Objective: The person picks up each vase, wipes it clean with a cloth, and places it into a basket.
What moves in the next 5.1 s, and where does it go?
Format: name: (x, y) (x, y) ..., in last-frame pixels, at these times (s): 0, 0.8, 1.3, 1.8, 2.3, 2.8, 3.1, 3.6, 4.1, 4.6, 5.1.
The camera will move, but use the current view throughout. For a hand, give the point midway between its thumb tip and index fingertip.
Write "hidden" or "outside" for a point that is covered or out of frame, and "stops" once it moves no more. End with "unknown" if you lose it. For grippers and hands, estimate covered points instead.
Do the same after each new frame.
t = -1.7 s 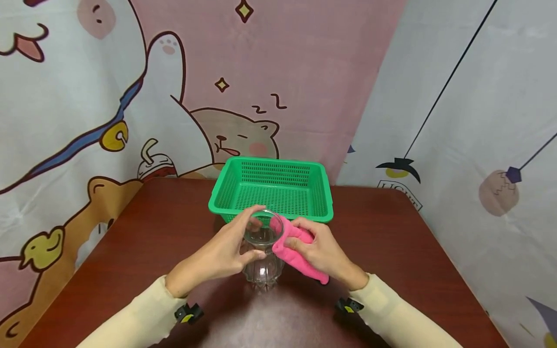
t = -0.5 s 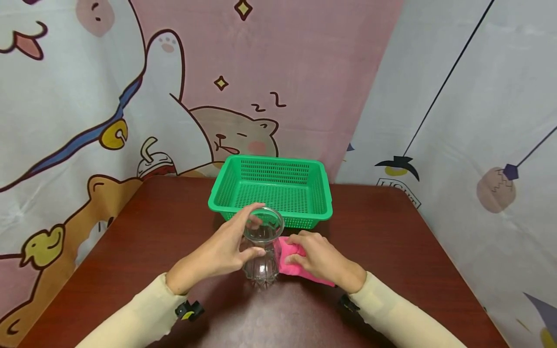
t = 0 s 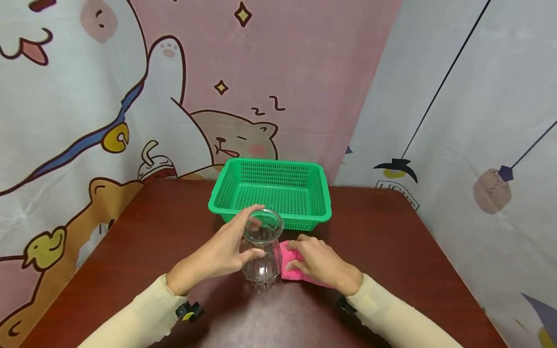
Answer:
pink cloth: (298, 264) (299, 259) (297, 254) (296, 248) (298, 245) (297, 246) (297, 247) (295, 252) (297, 256) (298, 261) (299, 264)
right hand: (292, 259) (288, 250) (285, 243) (286, 235) (290, 234) (289, 234) (286, 237) (284, 243) (287, 248) (289, 255) (292, 263)

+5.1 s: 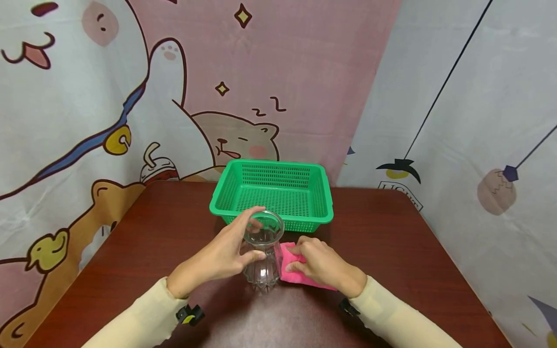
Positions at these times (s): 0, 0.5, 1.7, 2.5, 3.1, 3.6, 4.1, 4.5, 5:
pink cloth: (300, 266) (300, 266) (297, 253) (299, 248) (298, 251) (298, 253) (299, 258) (300, 263) (300, 265)
right hand: (293, 265) (293, 262) (286, 245) (289, 240) (287, 244) (286, 247) (288, 252) (292, 260) (292, 264)

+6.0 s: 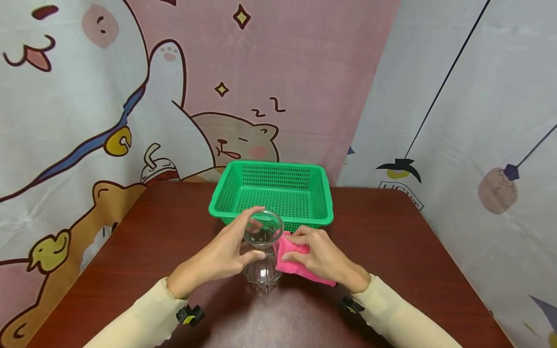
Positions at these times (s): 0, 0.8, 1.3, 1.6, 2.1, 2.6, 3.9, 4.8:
pink cloth: (299, 259) (297, 250) (301, 244) (302, 243) (304, 244) (307, 245) (307, 249) (299, 252)
right hand: (288, 249) (285, 243) (290, 235) (292, 233) (294, 234) (298, 233) (297, 238) (288, 243)

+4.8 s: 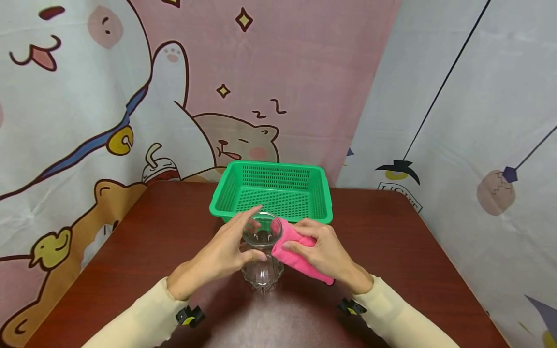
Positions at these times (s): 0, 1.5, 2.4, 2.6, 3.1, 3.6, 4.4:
pink cloth: (298, 250) (299, 266) (300, 270) (300, 269) (299, 266) (297, 257) (298, 249)
right hand: (288, 241) (291, 267) (294, 272) (292, 270) (289, 259) (286, 247) (287, 239)

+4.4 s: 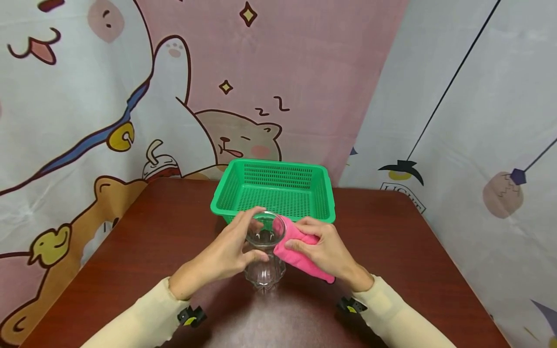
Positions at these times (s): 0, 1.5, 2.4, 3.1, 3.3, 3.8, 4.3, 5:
pink cloth: (300, 249) (301, 264) (303, 268) (298, 254) (298, 252) (299, 247) stops
right hand: (290, 240) (295, 267) (292, 265) (288, 245) (288, 241) (291, 234) (294, 232) (292, 236)

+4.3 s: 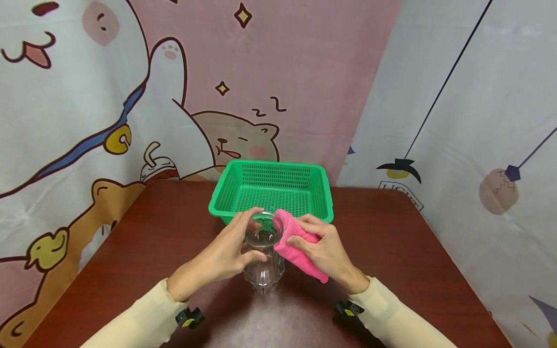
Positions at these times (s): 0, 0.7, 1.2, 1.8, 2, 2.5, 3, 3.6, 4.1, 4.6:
pink cloth: (298, 246) (298, 247) (298, 248) (298, 249) (297, 250) (295, 256) (298, 260) (300, 268) stops
right hand: (292, 232) (290, 237) (289, 238) (288, 242) (287, 242) (285, 249) (288, 252) (293, 268) (294, 273) (290, 265)

